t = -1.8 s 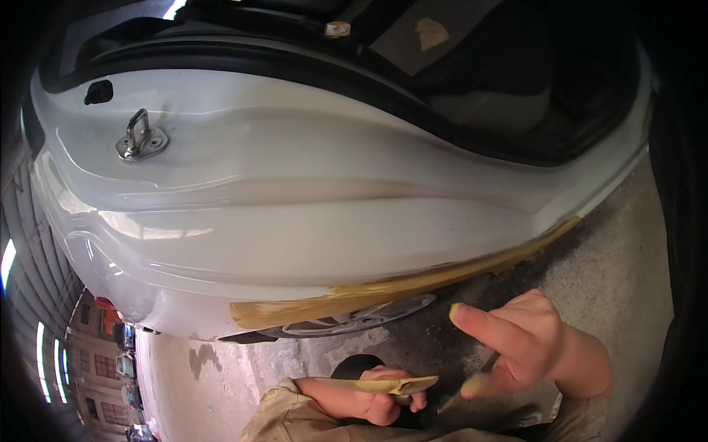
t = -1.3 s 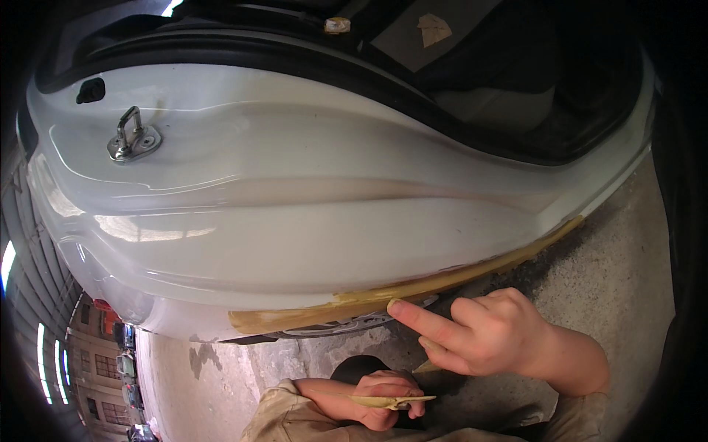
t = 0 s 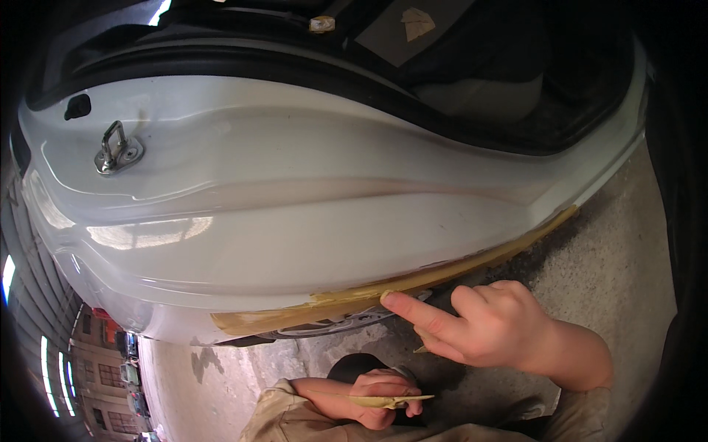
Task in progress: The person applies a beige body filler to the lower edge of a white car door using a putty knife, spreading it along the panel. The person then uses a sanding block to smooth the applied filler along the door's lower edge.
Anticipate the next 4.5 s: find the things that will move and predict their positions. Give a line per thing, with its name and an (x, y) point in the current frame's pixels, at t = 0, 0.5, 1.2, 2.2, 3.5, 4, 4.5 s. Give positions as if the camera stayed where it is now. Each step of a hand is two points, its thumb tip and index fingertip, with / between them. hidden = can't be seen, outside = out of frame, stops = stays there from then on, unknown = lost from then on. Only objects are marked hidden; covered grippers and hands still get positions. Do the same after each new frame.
wide metal putty knife with filler: (387, 401) (388, 402) (391, 402) (477, 367) (470, 419) (465, 417) (471, 424)
thin beige filler spreader: (423, 349) (437, 342) hidden (550, 394) (419, 371) (443, 354) (408, 365)
left hand: (374, 410)/(414, 388) (374, 409)/(414, 390) (376, 409)/(417, 389) (449, 383)/(462, 403) (444, 425)/(466, 413) (436, 421)/(460, 409) (433, 429)/(462, 413)
right hand: (442, 320)/(397, 298) (462, 314)/(415, 293) (461, 319)/(409, 299) (561, 389)/(486, 344) (428, 336)/(386, 301) (450, 327)/(423, 285) (430, 327)/(383, 305)

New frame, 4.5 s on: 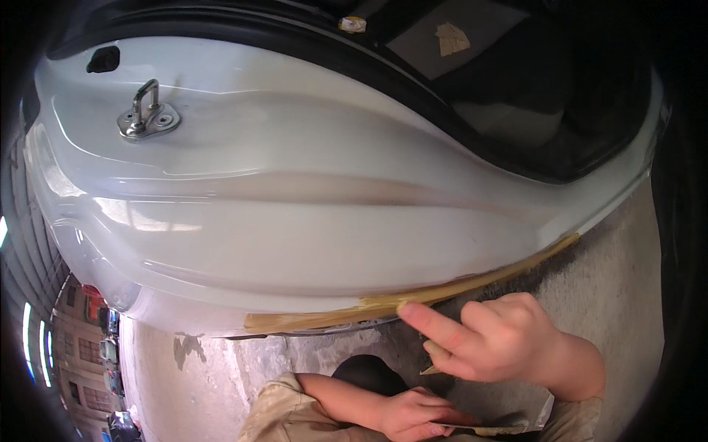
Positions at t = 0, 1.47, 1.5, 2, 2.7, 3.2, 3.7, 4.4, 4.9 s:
wide metal putty knife with filler: (476, 429) (473, 422) (473, 422) (471, 421) (470, 422) (470, 420) (466, 415) (467, 416) (462, 412)
thin beige filler spreader: (430, 370) hidden hidden hidden hidden hidden hidden (441, 387) (464, 377)
left hand: (440, 433)/(466, 419) (437, 428)/(459, 418) (437, 428)/(459, 419) (435, 428)/(457, 418) (432, 429)/(455, 417) (432, 428)/(455, 417) (430, 423)/(455, 412) (432, 417)/(455, 410) (430, 416)/(447, 415)
right hand: (450, 335)/(414, 311) (452, 345)/(391, 317) (451, 346)/(389, 319) (440, 340)/(384, 309) (439, 345)/(379, 313) (446, 341)/(388, 314) (448, 342)/(397, 322) (446, 346)/(411, 298) (459, 339)/(421, 292)

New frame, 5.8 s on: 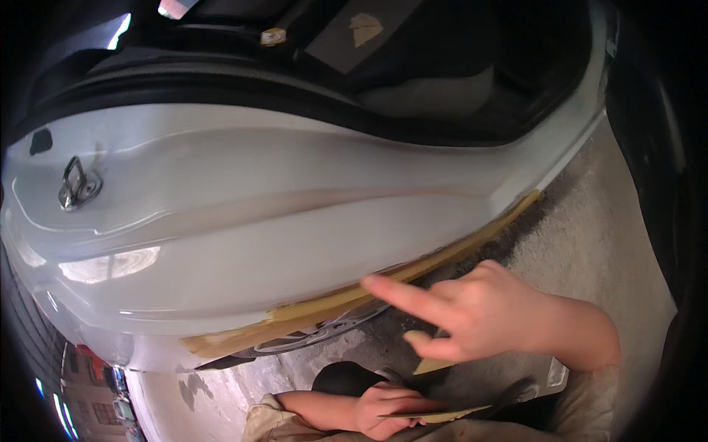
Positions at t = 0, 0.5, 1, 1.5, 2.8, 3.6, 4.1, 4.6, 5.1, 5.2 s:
wide metal putty knife with filler: (436, 417) (425, 418) (431, 413) (431, 414) (436, 413) (435, 412) (438, 409) (407, 364) (417, 368) (416, 370)
thin beige filler spreader: (434, 362) (464, 343) (461, 322) (430, 332) (452, 344) (447, 344) (445, 325) (474, 351) (503, 378) (508, 383)
left hand: (408, 417)/(436, 402) (399, 425)/(425, 401) (425, 419)/(436, 401) (417, 418)/(429, 404) (405, 411)/(436, 402) (405, 411)/(436, 400) (408, 412)/(436, 399) (397, 393)/(421, 361) (405, 393)/(430, 372) (403, 395)/(429, 375)
right hand: (427, 332)/(373, 277) (456, 317)/(421, 264) (470, 297)/(442, 260) (441, 307)/(388, 276) (448, 307)/(416, 264) (443, 306)/(405, 263) (452, 294)/(399, 264) (511, 318)/(516, 268) (486, 382)/(474, 370) (499, 368)/(500, 340)

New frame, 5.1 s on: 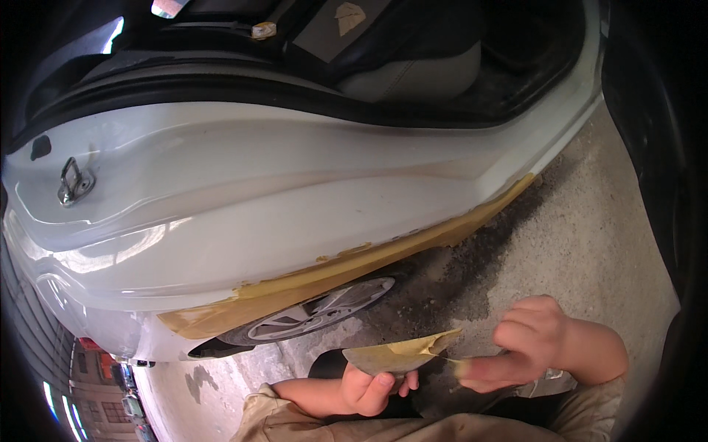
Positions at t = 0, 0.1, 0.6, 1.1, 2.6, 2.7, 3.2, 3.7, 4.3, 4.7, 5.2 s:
wide metal putty knife with filler: (398, 355) (397, 356) (386, 369) (385, 367) (382, 368) (383, 368) (389, 365) (385, 368) (380, 368) (385, 333) (382, 340)
thin beige filler spreader: (480, 369) (486, 376) (435, 308) (436, 303) (433, 297) (436, 294) (451, 287) (446, 294) (479, 282) (475, 305) (465, 345)
left hand: (384, 379)/(413, 360) (381, 381)/(412, 363) (374, 389)/(410, 374) (373, 384)/(406, 370) (375, 383)/(405, 374) (377, 384)/(406, 374) (382, 380)/(410, 369) (384, 383)/(409, 379) (374, 383)/(400, 379) (374, 360)/(400, 338) (371, 366)/(400, 351)
right hand: (467, 373)/(451, 359) (479, 358)/(473, 327) (439, 282)/(407, 239) (438, 278)/(406, 241) (436, 274)/(396, 240) (438, 271)/(403, 238) (452, 265)/(419, 233) (446, 275)/(411, 236) (472, 262)/(449, 216) (482, 286)/(468, 251) (463, 313)/(449, 278)

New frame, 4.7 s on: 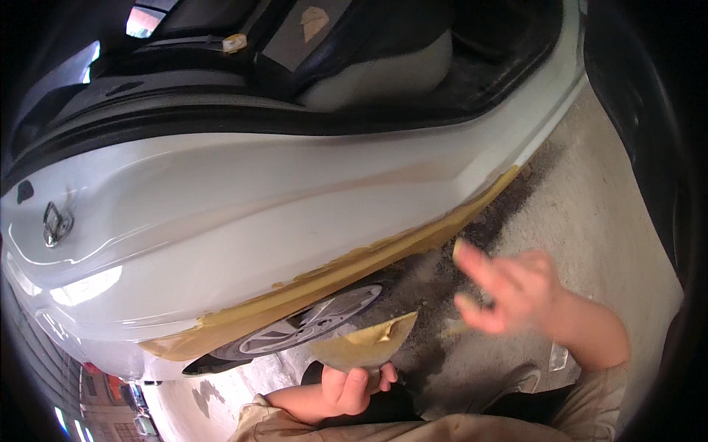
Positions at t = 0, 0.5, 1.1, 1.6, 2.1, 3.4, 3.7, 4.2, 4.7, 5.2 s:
wide metal putty knife with filler: (365, 346) (362, 353) (346, 365) (349, 367) (352, 369) (344, 373) (346, 374) (346, 371) (353, 375) (356, 377)
thin beige filler spreader: (456, 314) (442, 360) (440, 306) (453, 295) (461, 293) (438, 309) (457, 300) (451, 303) (434, 314) (440, 307)
left hand: (355, 374)/(382, 349) (351, 380)/(383, 362) (343, 388)/(372, 374) (345, 385)/(376, 379) (351, 388)/(381, 385) (350, 388)/(378, 390) (348, 391)/(380, 389) (350, 387)/(379, 390) (354, 394)/(384, 389) (353, 397)/(384, 388)
right hand: (461, 295)/(440, 262) (441, 324)/(418, 294) (431, 284)/(410, 229) (444, 272)/(426, 223) (452, 269)/(435, 214) (430, 289)/(410, 227) (446, 278)/(432, 218) (440, 279)/(425, 218) (430, 292)/(400, 238) (439, 283)/(406, 239)

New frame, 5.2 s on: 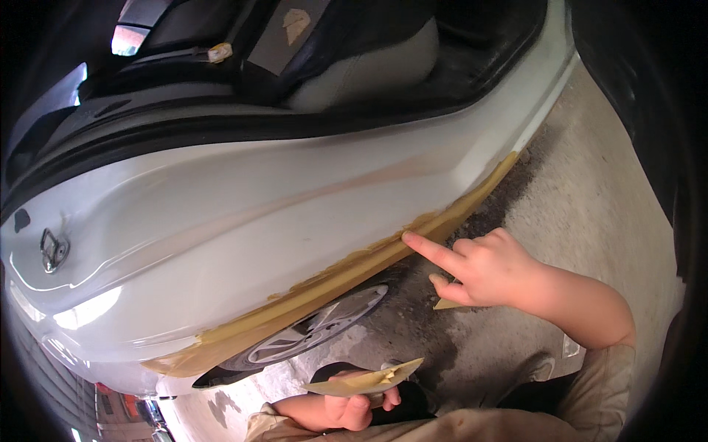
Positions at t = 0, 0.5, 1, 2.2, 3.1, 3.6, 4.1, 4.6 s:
wide metal putty knife with filler: (365, 381) (364, 386) (360, 362) (362, 371) (366, 369) (362, 371) stops
thin beige filler spreader: (447, 304) (423, 311) (433, 376) (420, 307) (443, 289) (446, 286) (450, 283) (446, 280)
left hand: (363, 402)/(395, 390) (363, 403)/(391, 393) (352, 391)/(383, 364) (349, 397)/(383, 375) (362, 395)/(391, 368) (356, 396)/(387, 375) (362, 396)/(391, 374) (355, 400)/(388, 379)
right hand: (444, 279)/(406, 237) (427, 284)/(384, 249) (441, 339)/(404, 321) (426, 286)/(384, 251) (446, 268)/(409, 235) (437, 268)/(388, 245) (453, 261)/(413, 230) (448, 259)/(406, 235)

